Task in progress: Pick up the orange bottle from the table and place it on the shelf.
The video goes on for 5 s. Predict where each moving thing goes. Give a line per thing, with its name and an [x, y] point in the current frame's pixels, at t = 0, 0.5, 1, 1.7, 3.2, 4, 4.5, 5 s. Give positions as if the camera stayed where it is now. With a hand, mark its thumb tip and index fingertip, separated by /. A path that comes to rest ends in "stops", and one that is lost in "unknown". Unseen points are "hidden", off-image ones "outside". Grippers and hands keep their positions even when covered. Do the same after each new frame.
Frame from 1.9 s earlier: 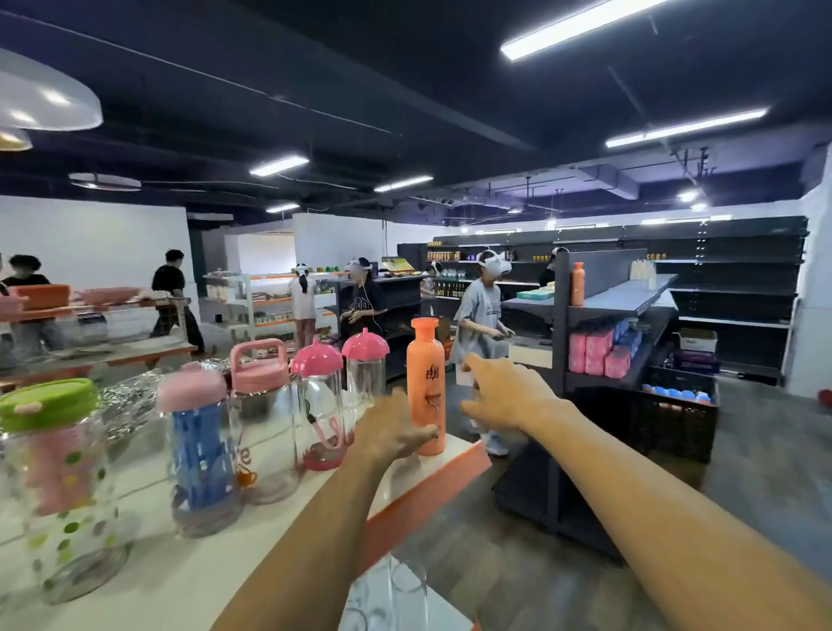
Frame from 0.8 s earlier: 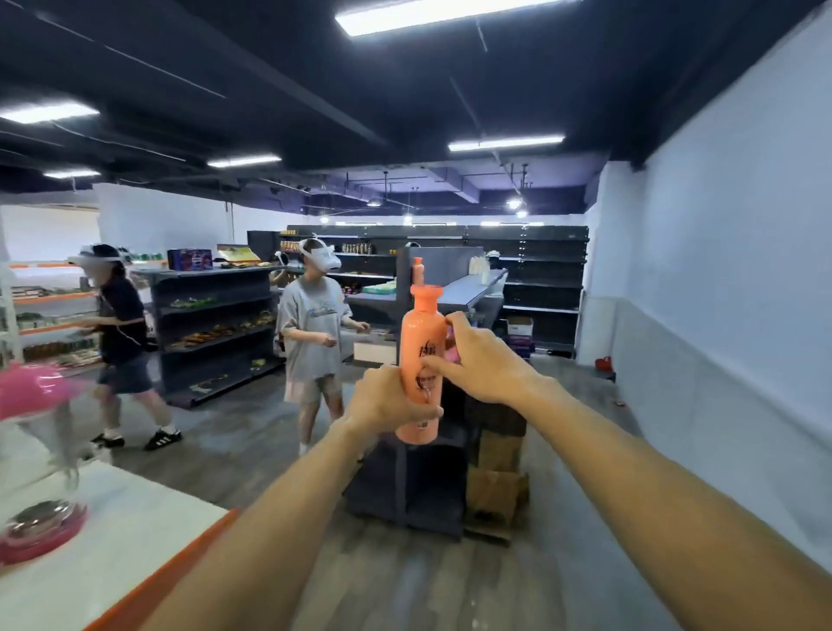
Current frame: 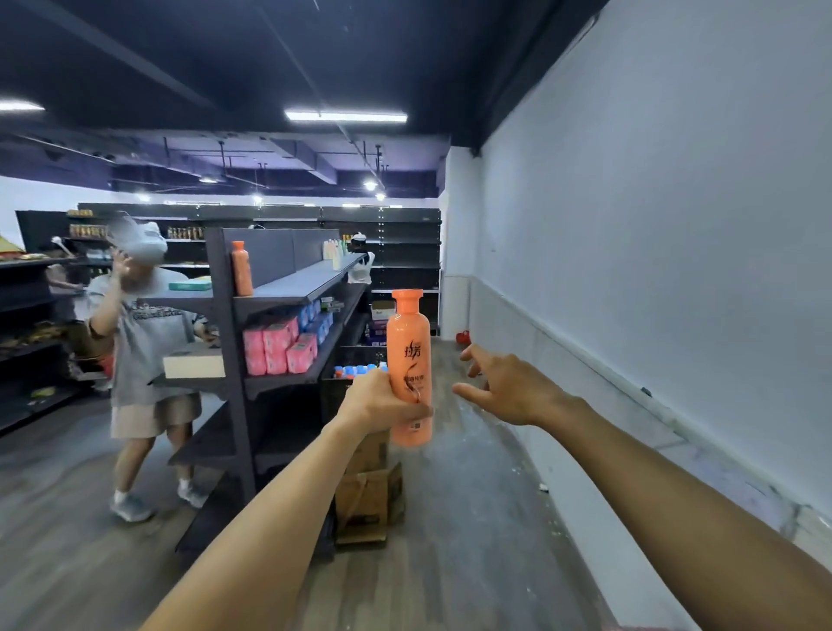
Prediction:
orange shampoo bottle: [410, 368] [383, 327] [406, 301] [396, 281] [308, 258] [272, 268] [269, 267] [263, 268]
left hand: [430, 410]/[414, 391] [396, 354]/[389, 345] [415, 321]/[408, 315] [404, 295]/[398, 293] [317, 270]/[307, 272] [283, 279]/[267, 279] [280, 281]/[263, 279] [272, 282]/[255, 279]
right hand: [450, 386]/[459, 358] [410, 348]/[419, 331] [426, 317]/[432, 306] [411, 295]/[415, 288] [323, 272]/[319, 267] [284, 274]/[275, 270] [280, 281]/[272, 276] [275, 283]/[268, 278]

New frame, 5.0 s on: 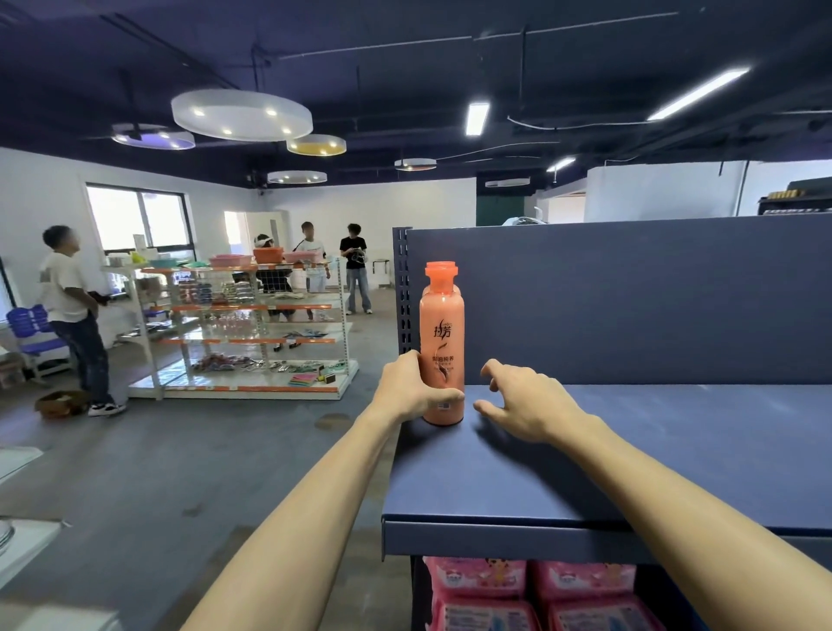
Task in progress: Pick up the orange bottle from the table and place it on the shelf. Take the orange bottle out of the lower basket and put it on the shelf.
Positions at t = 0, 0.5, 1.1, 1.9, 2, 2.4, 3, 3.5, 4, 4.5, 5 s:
left hand: [462, 394]/[432, 366] [463, 390]/[433, 367] [434, 407]/[411, 397] [807, 448]/[782, 444] outside outside outside outside outside outside outside
right hand: [476, 400]/[487, 377] [485, 397]/[491, 377] [526, 400]/[528, 363] outside outside outside outside outside outside outside outside

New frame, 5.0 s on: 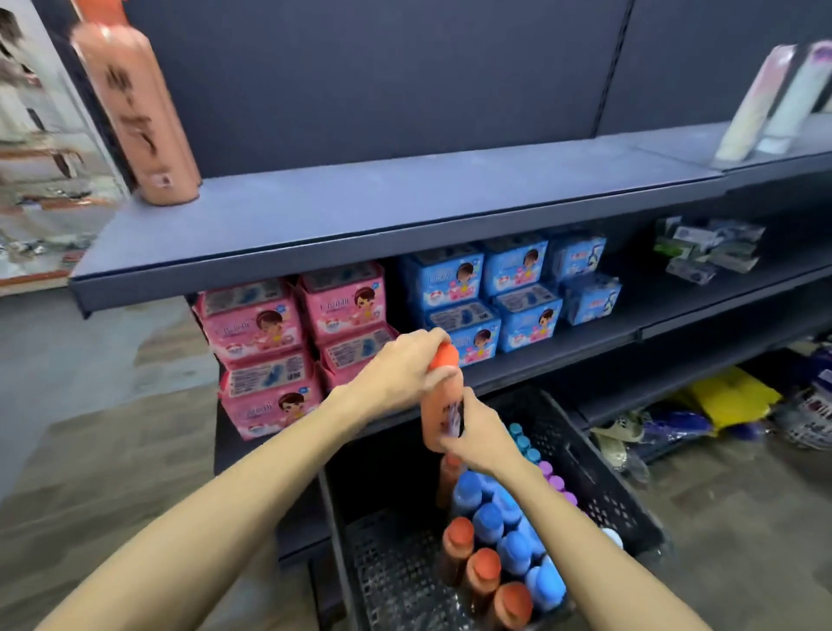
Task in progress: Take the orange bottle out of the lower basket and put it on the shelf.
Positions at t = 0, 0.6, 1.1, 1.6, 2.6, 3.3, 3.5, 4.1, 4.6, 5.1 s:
orange shampoo bottle: [442, 399] [397, 302] [293, 123] [137, 119] [119, 129] [118, 122] [122, 121] [132, 119] stops
left hand: [455, 367]/[448, 341] [340, 217]/[339, 193] [194, 164]/[190, 142] [58, 183]/[47, 177] [66, 213]/[43, 213] [65, 191]/[43, 186] [65, 187]/[46, 182] [73, 191]/[55, 187] [54, 199]/[37, 187] [304, 195]/[300, 168]
right hand: [436, 435]/[454, 413] [382, 352]/[416, 331] [276, 196]/[314, 172] [108, 173]/[165, 164] [129, 229]/[169, 201] [123, 214]/[168, 185] [127, 207]/[169, 181] [137, 198]/[174, 178] [136, 196]/[177, 185] [352, 206]/[373, 175]

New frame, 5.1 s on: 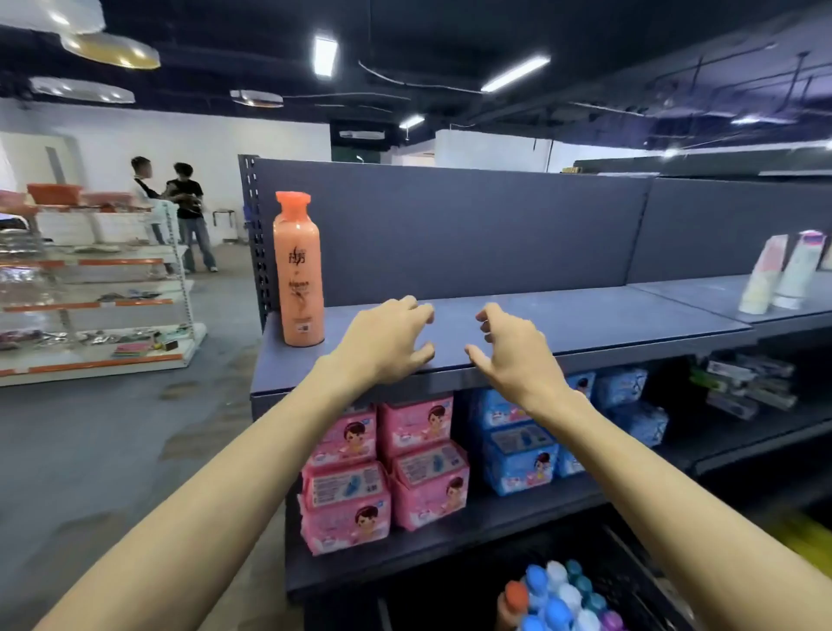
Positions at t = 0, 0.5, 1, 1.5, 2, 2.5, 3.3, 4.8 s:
orange shampoo bottle: hidden outside outside outside outside outside [498, 571] [451, 271]
left hand: [433, 339]/[427, 317] [504, 427]/[496, 413] [508, 545]/[494, 529] outside outside outside [474, 621]/[466, 601] [421, 315]/[415, 294]
right hand: [467, 347]/[482, 325] [527, 422]/[532, 402] [527, 525]/[528, 501] outside outside outside [486, 563]/[505, 550] [436, 234]/[449, 237]

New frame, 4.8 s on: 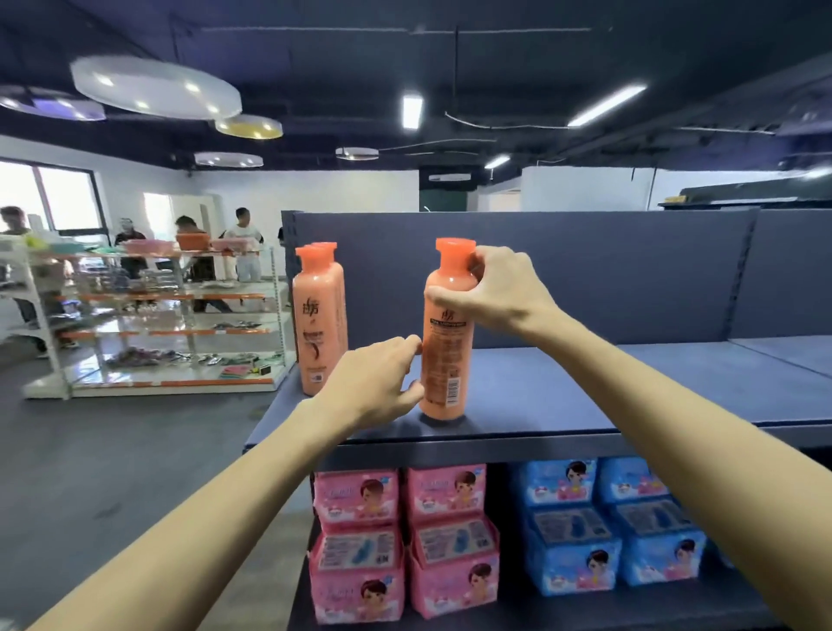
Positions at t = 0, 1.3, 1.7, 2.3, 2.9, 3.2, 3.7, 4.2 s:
orange shampoo bottle: [447, 330] [422, 340] [402, 339] [347, 340] [308, 334] stops
left hand: [423, 375]/[420, 351] [379, 380]/[380, 359] [350, 386]/[352, 367] [295, 389]/[296, 376] [273, 377]/[272, 364] [271, 374]/[270, 362] [293, 373]/[279, 370] [408, 380]/[397, 375]
right hand: [434, 289]/[454, 291] [406, 382]/[427, 354] [383, 396]/[411, 362] [333, 399]/[361, 372] [287, 393]/[326, 370] [286, 391]/[325, 369] [307, 394]/[355, 361] [442, 389]/[456, 364]

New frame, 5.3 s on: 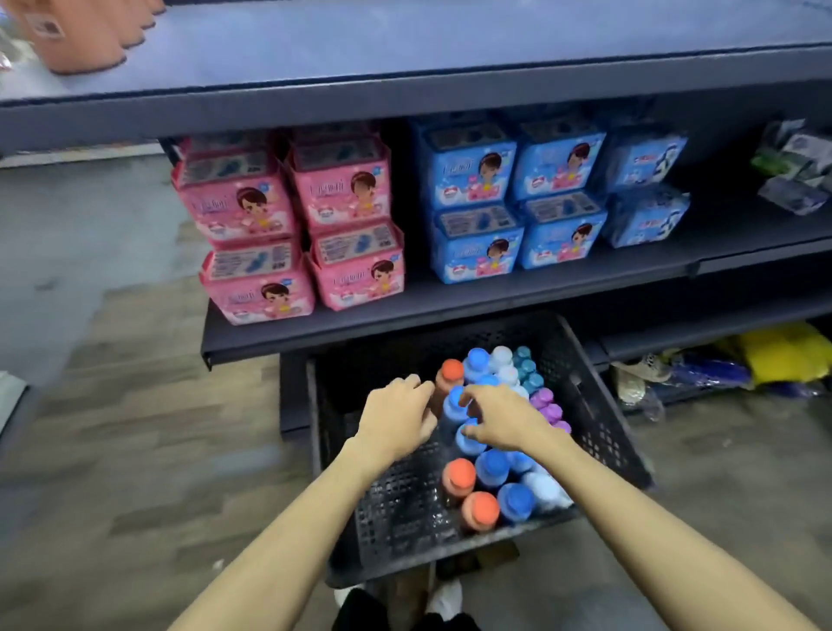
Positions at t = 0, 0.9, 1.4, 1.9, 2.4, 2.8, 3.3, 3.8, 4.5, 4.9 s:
orange shampoo bottle: [458, 480] [447, 479] [441, 461] [451, 335] [455, 139] outside outside outside outside outside
left hand: [430, 410]/[425, 399] [411, 480]/[405, 465] [395, 455]/[390, 440] [399, 337]/[394, 326] [396, 192]/[387, 184] [340, 3]/outside outside outside [208, 3]/[192, 13] outside
right hand: [466, 425]/[465, 404] [459, 464]/[455, 453] [455, 470]/[454, 440] [452, 336]/[456, 296] [458, 129]/[457, 78] outside outside outside outside outside

